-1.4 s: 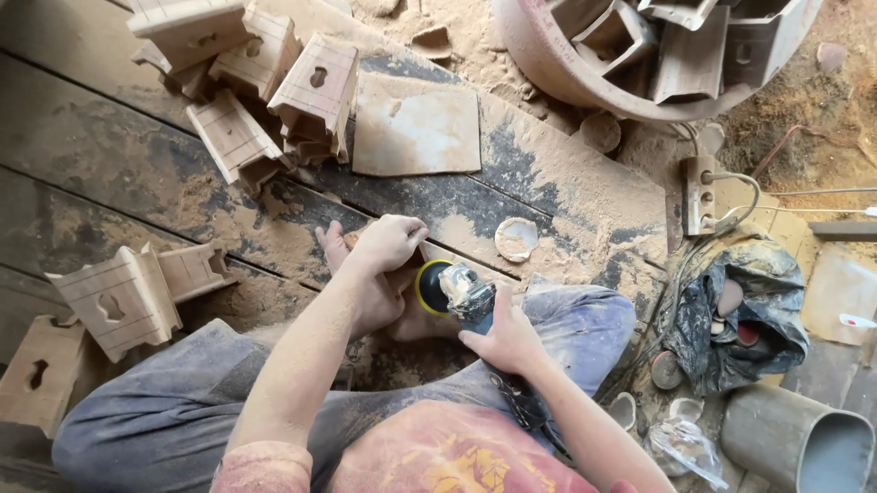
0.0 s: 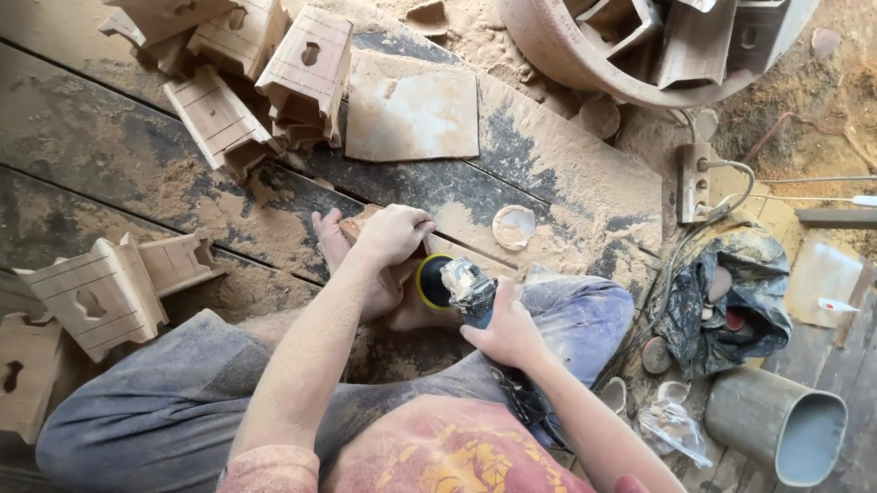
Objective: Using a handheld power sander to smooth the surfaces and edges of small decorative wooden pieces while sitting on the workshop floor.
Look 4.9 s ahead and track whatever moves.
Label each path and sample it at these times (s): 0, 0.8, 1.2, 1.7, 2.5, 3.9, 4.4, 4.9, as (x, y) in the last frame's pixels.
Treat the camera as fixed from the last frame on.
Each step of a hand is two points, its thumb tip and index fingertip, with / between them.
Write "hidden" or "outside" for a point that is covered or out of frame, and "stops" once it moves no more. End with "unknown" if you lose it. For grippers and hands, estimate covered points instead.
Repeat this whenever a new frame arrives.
left hand: (429, 225)/(433, 223) (431, 227)/(432, 227) (430, 228)/(431, 226) (431, 227)/(432, 227) (431, 211)/(433, 217) stops

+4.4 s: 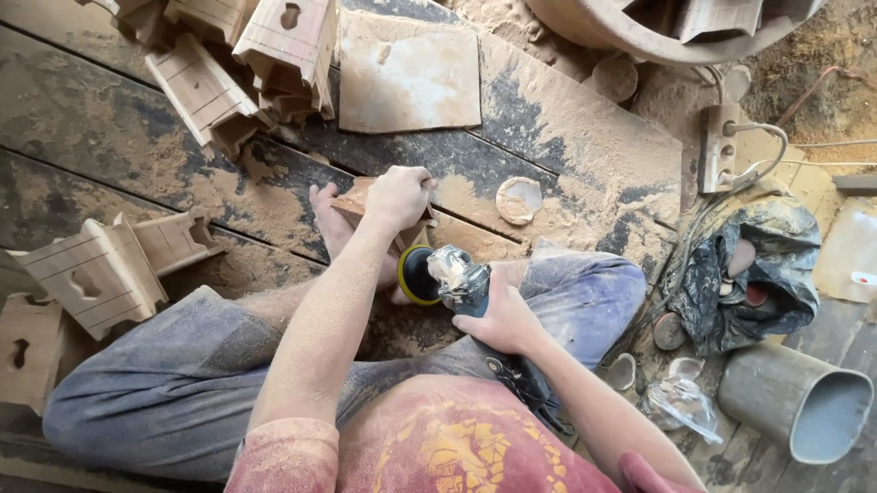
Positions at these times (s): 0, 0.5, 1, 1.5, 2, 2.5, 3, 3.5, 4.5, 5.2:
power sander with yellow disc: (470, 294) (471, 296) (475, 291) (485, 289) (530, 293) (508, 301) (501, 302) (496, 301) (478, 278) (473, 285)
hollow carved wooden box piece: (385, 215) (386, 217) (384, 218) (387, 220) (387, 197) (375, 230) (378, 229) (383, 233) (381, 224) (380, 225)
left hand: (432, 181)/(432, 185) (434, 183)/(434, 184) (431, 186)/(431, 188) (428, 183)/(427, 183) (356, 207)/(360, 150) (362, 254)/(347, 212) (386, 204)/(378, 180) (404, 199)/(408, 197) (418, 197)/(419, 200) (417, 198)/(418, 203)
right hand: (458, 322)/(488, 278) (457, 321)/(487, 281) (458, 321)/(490, 274) (469, 314)/(503, 275) (508, 318)/(549, 281) (489, 325)/(525, 276) (478, 329)/(515, 274) (476, 329)/(510, 276) (463, 306)/(498, 266) (457, 314)/(492, 272)

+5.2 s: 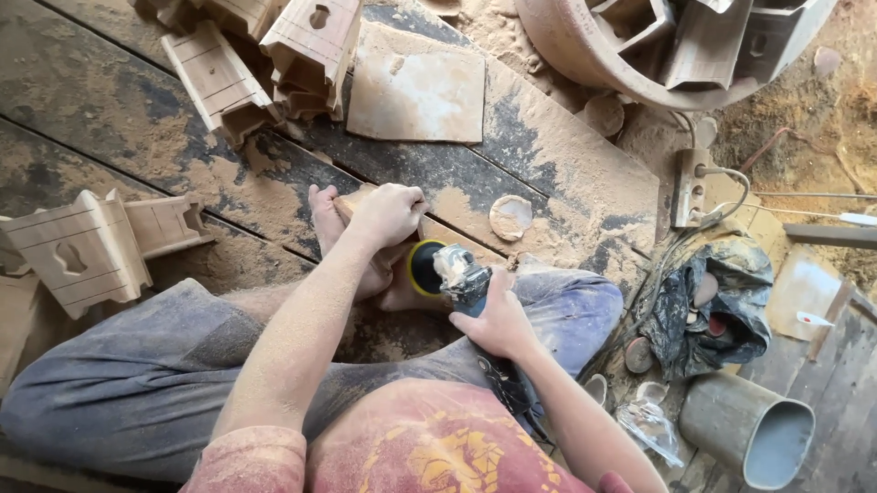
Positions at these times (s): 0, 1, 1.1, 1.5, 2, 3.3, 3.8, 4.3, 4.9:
power sander with yellow disc: (470, 292) (464, 296) (465, 294) (470, 292) (480, 283) (459, 306) (472, 299) stops
right hand: (454, 319)/(488, 281) (444, 322)/(481, 282) (445, 319)/(483, 283) (451, 315)/(488, 277) (458, 306)/(499, 277) (447, 330)/(476, 297) (456, 325)/(488, 293) stops

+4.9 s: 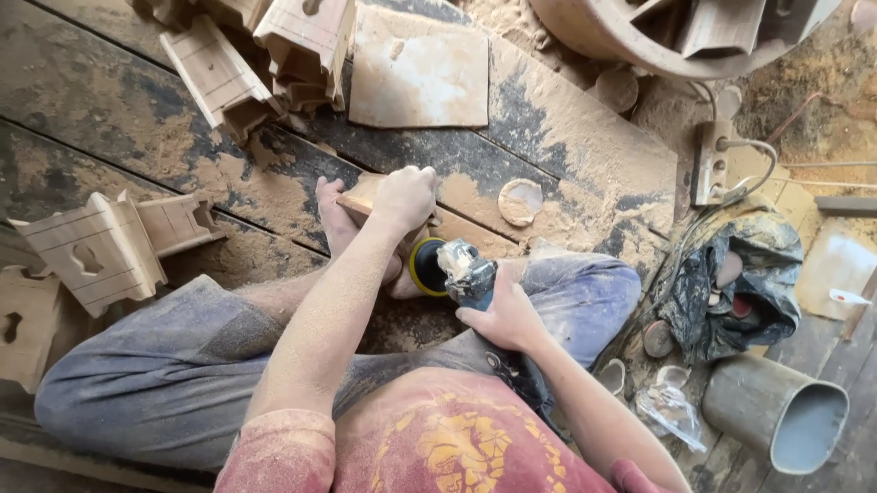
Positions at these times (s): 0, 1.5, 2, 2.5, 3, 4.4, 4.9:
power sander with yellow disc: (474, 289) (499, 286) (492, 282) (476, 275) (479, 275) (478, 276) (496, 280)
hollow carved wooden box piece: (385, 212) (383, 224) (395, 226) (388, 224) (387, 224) (388, 224) (398, 233)
left hand: (428, 186)/(428, 187) (392, 189)/(397, 176) (417, 197)/(417, 202) stops
right hand: (461, 312)/(493, 281) (480, 310)/(515, 276) (475, 303)/(505, 262) (462, 300)/(495, 260) (465, 297)/(499, 264) (461, 300)/(496, 267) (478, 303)/(514, 270)

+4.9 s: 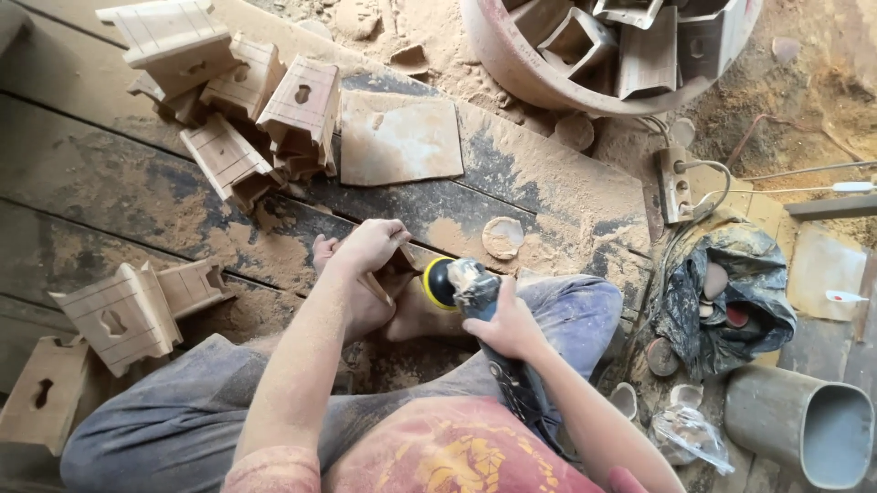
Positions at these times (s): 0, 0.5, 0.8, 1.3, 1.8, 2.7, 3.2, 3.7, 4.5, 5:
power sander with yellow disc: (480, 301) (486, 326) (460, 320) (458, 317) (463, 316) (454, 315) (476, 310) (510, 311) (489, 307) (474, 299)
hollow carved wooden box piece: (388, 270) (391, 264) (389, 260) (389, 256) (389, 257) (385, 257) (392, 265) (367, 242) (375, 261) (379, 266)
left hand: (405, 235)/(405, 243) (409, 223)/(405, 232) (406, 222)/(404, 230) (409, 220)/(405, 229) (409, 220)/(406, 228) (413, 223)/(408, 231) (415, 235)/(411, 230) (352, 261)/(333, 213) (400, 232)/(397, 233) (407, 238)/(404, 241)
right hand: (465, 324)/(496, 291) (475, 351)/(500, 308) (450, 344)/(471, 305) (448, 340)/(475, 307) (453, 343)/(477, 302) (441, 338)/(468, 304) (462, 334)/(492, 298) (492, 334)/(525, 296) (473, 331)/(502, 290) (462, 323)/(487, 279)

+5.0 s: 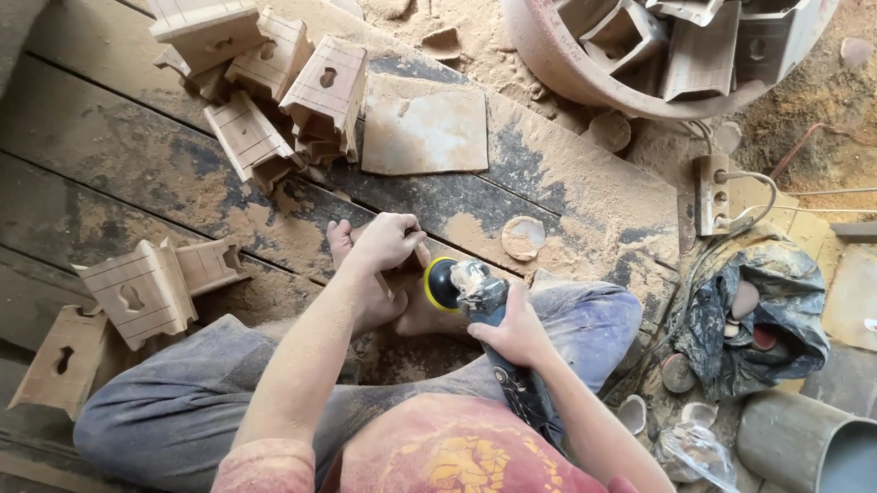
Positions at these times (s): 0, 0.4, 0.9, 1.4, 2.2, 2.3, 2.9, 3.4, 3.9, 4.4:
power sander with yellow disc: (488, 304) (478, 306) (482, 305) (474, 306) (494, 306) (506, 309) (467, 319) stops
left hand: (424, 235)/(420, 237) (425, 235)/(421, 238) (426, 236)/(423, 238) (425, 237)/(422, 238) (420, 243)/(417, 243) (426, 230)/(424, 234) (432, 219)/(429, 223) stops
right hand: (472, 328)/(503, 284) (463, 332)/(495, 298) (469, 326)/(500, 293) (458, 329)/(492, 294) (477, 329)/(513, 296) (489, 334)/(526, 304) (455, 345)/(483, 308) stops

